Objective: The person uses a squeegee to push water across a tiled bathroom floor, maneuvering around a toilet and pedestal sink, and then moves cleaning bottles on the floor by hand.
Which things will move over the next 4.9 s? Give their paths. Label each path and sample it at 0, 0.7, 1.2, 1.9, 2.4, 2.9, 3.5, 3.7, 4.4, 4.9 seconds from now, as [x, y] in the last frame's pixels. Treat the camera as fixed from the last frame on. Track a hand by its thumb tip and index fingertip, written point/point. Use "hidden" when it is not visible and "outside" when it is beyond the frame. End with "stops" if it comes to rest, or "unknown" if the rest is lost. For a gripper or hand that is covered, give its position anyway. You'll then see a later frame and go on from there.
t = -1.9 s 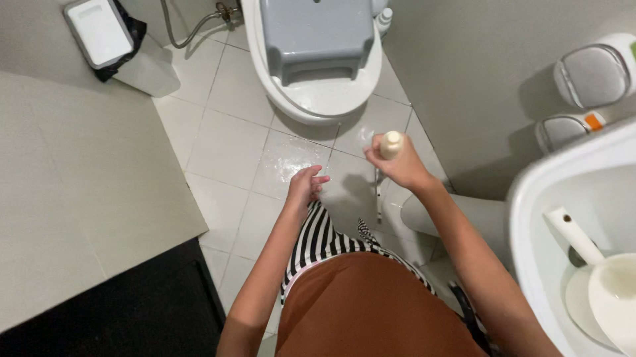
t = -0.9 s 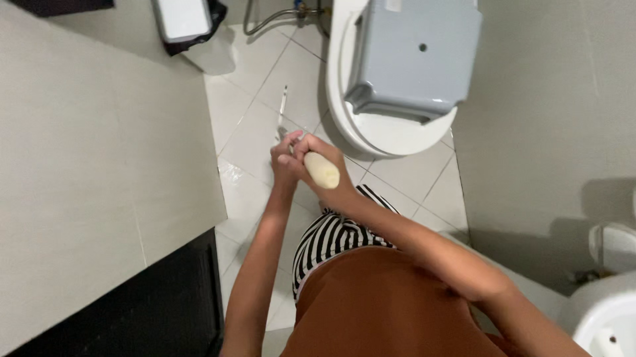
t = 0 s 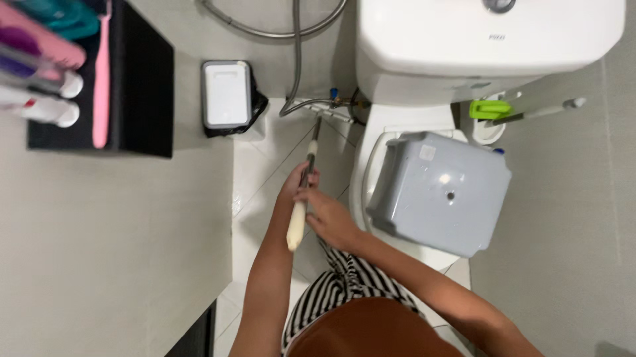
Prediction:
long-handled floor squeegee: [309, 167] [285, 196] [311, 155] [288, 196] [244, 287] [270, 336] outside outside outside [200, 332]
left hand: [309, 162]/[315, 171] [292, 220]/[293, 225] [311, 164]/[309, 173] [284, 209]/[285, 217] [243, 295]/[245, 298] [281, 320]/[282, 325] [322, 355]/[320, 354] [300, 352]/[298, 356] [248, 345]/[255, 342] [224, 281]/[222, 281]
right hand: [309, 218]/[297, 198] [292, 226]/[290, 220] [325, 200]/[324, 188] [300, 250]/[298, 236] [232, 338]/[221, 324] outside outside outside outside outside

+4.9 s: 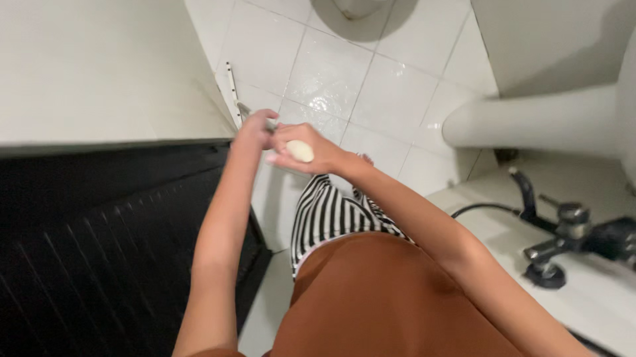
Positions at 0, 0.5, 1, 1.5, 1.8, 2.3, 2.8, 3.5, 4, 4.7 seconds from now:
long-handled floor squeegee: [268, 125] [404, 121] [397, 117] [294, 104] [327, 112] [460, 142] [492, 145] [312, 121] [465, 151] [353, 112]
left hand: [275, 114]/[276, 127] [426, 130]/[427, 133] [402, 120]/[403, 124] [299, 103]/[304, 105] [333, 112]/[337, 112] [448, 147]/[453, 149] [489, 152]/[490, 153] [308, 118]/[308, 119] [466, 157]/[467, 166] [353, 108]/[349, 112]
right hand: [273, 160]/[290, 155] [465, 155]/[469, 169] [439, 152]/[443, 147] [332, 104]/[342, 122] [389, 109]/[382, 128] [615, 170]/[581, 191] [565, 155]/[556, 172] [367, 119]/[366, 126] [623, 182]/[602, 209] [435, 120]/[438, 144]

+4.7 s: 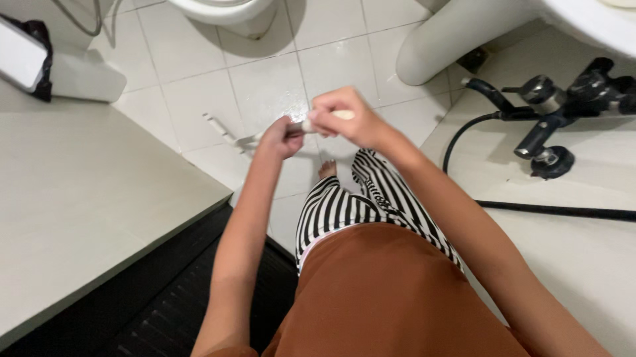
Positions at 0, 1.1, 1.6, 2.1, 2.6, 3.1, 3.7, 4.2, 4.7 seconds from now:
long-handled floor squeegee: [276, 133] [368, 85] [263, 87] [371, 40] [426, 49] outside outside outside outside
left hand: [292, 118]/[291, 124] [376, 95]/[372, 98] [274, 94]/[268, 98] [381, 67]/[381, 74] [422, 61]/[418, 59] outside outside outside outside
right hand: [311, 114]/[332, 129] [407, 118]/[430, 132] [296, 69]/[318, 74] [464, 1]/[473, 24] [445, 16]/[463, 29] outside outside outside outside

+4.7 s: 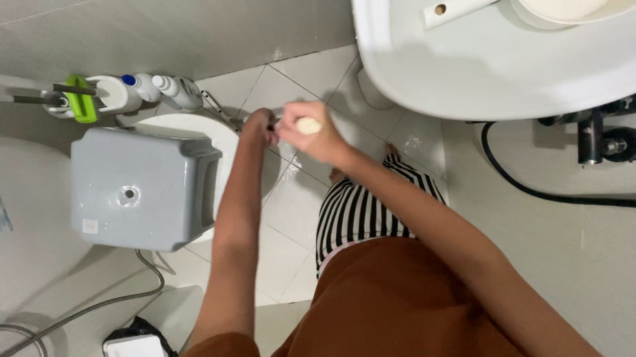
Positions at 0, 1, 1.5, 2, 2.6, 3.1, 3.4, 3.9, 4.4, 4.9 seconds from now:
long-handled floor squeegee: [263, 124] [421, 150] [405, 186] [430, 283] [419, 299] [427, 306] [440, 312] [439, 271] [431, 231] [395, 230]
left hand: [273, 117]/[277, 122] [421, 144]/[424, 156] [395, 167]/[393, 170] [432, 255]/[428, 264] [421, 315]/[423, 315] [443, 314]/[429, 306] [453, 299]/[451, 301] [451, 244]/[441, 258] [446, 206]/[433, 224] [379, 212]/[375, 230]
right hand: [279, 129]/[293, 133] [500, 191]/[507, 207] [430, 263]/[451, 272] [454, 348]/[470, 352] [423, 296]/[408, 291] [411, 286]/[413, 280] [399, 279]/[407, 277] [398, 237]/[406, 237] [385, 200]/[393, 200] [349, 205]/[356, 200]

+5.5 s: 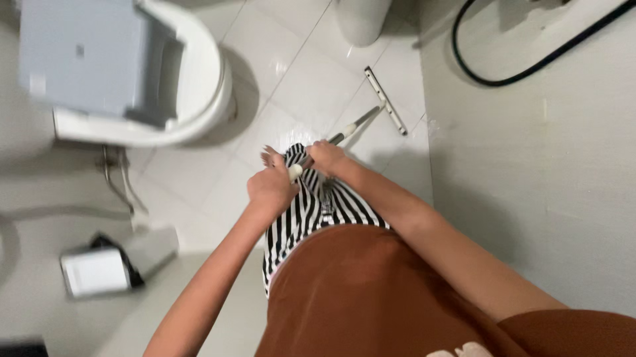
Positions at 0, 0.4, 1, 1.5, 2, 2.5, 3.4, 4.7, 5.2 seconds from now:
long-handled floor squeegee: [338, 138] [307, 167] [298, 171] [343, 98] [337, 87] [333, 166] [435, 206] [452, 201] [471, 82]
left hand: [288, 179]/[278, 162] [271, 227]/[261, 206] [274, 233]/[277, 211] [342, 164]/[330, 133] [327, 122]/[327, 111] [294, 218]/[297, 194] [424, 246]/[415, 234] [473, 274]/[456, 251] [479, 146]/[473, 129]
right hand: [306, 168]/[312, 162] [290, 193]/[286, 185] [290, 204]/[291, 193] [338, 129]/[334, 120] [333, 130]/[325, 104] [314, 195]/[311, 191] [458, 213]/[412, 176] [443, 244]/[438, 236] [461, 128]/[463, 120]

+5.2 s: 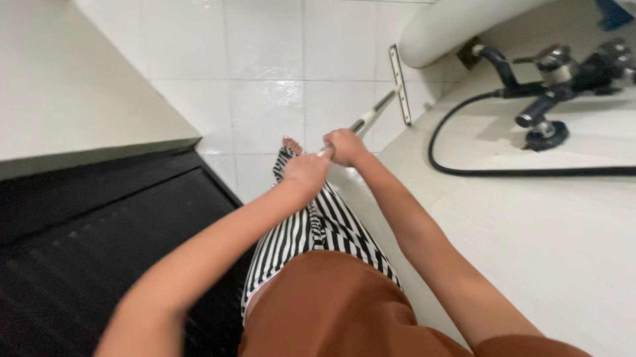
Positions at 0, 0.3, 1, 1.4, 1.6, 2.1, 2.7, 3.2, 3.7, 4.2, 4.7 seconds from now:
long-handled floor squeegee: [358, 125] [358, 123] [246, 183] [246, 186] [267, 176] [350, 131] [352, 126] [328, 162] [330, 171] [332, 176] [344, 167]
left hand: [316, 166]/[326, 153] [314, 169]/[327, 150] [190, 228]/[196, 211] [187, 240]/[192, 221] [212, 230]/[218, 212] [314, 176]/[320, 167] [324, 157]/[323, 159] [308, 186]/[305, 194] [311, 206]/[310, 205] [301, 222]/[303, 205] [316, 230]/[310, 191]
right hand: [324, 152]/[331, 149] [321, 148]/[333, 146] [218, 198]/[224, 194] [218, 208]/[223, 203] [244, 200]/[246, 196] [326, 156]/[333, 153] [325, 146]/[334, 146] [304, 182]/[318, 177] [315, 195]/[321, 186] [316, 197]/[318, 192] [324, 187]/[331, 187]

